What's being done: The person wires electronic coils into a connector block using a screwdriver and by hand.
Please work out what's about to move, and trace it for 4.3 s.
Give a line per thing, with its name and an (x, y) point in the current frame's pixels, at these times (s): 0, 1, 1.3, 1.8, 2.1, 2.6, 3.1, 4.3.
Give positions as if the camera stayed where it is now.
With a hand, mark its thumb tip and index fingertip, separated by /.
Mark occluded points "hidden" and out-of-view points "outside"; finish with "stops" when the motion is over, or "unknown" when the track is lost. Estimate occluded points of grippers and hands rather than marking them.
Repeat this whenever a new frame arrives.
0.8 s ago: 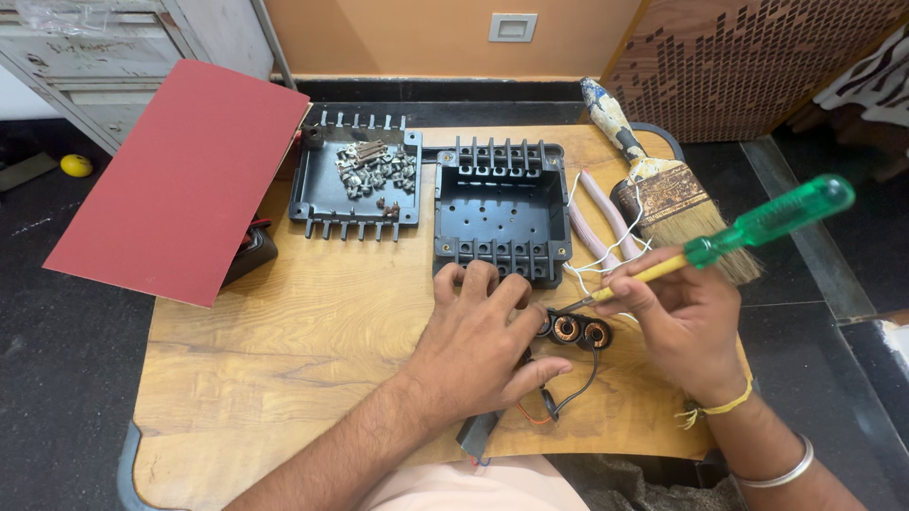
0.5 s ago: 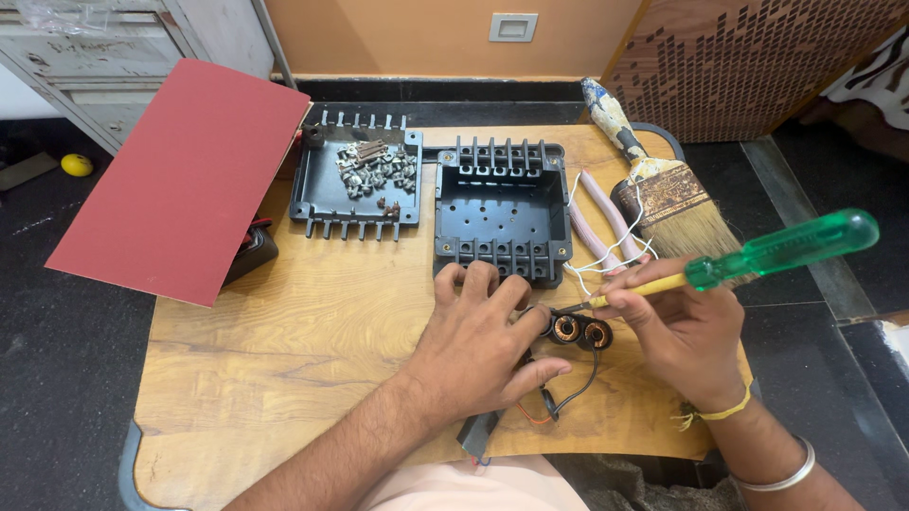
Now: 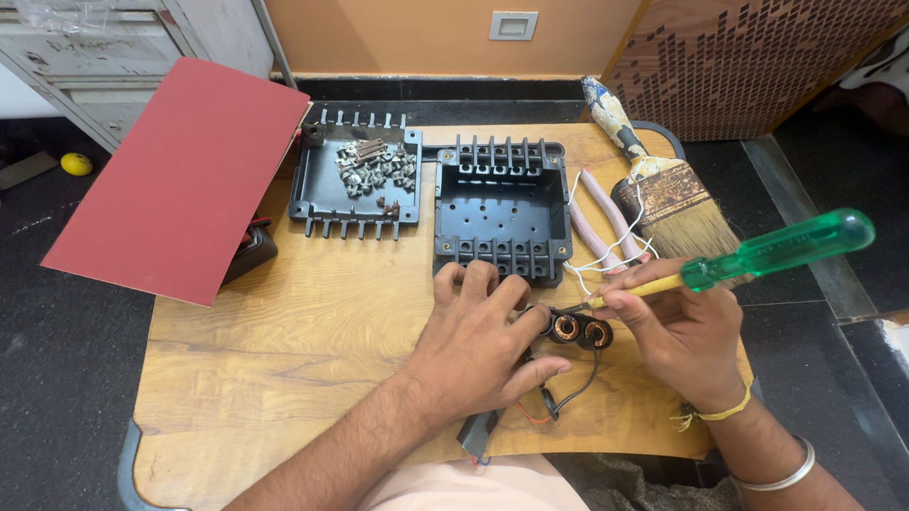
green-handled screwdriver with yellow shaft: (702, 274) (810, 316) (805, 321) (784, 330) (768, 272) (371, 286) (384, 325) (380, 321)
copper coil assembly with wires and black module: (561, 346) (573, 342) (574, 340) (572, 337) (571, 323) (553, 354) (553, 354) (566, 357)
left hand: (563, 372)/(539, 320) (555, 342)/(556, 319) (560, 331)/(567, 308) (561, 332)/(561, 310) (604, 336)/(579, 275) (387, 308)/(364, 333) (419, 346)/(420, 306) (541, 350)/(531, 362)
right hand: (614, 295)/(621, 283) (705, 310)/(724, 302) (704, 312)/(724, 301) (673, 319)/(693, 305) (734, 311)/(717, 287) (589, 349)/(596, 342) (556, 438)/(571, 409) (616, 400)/(620, 377)

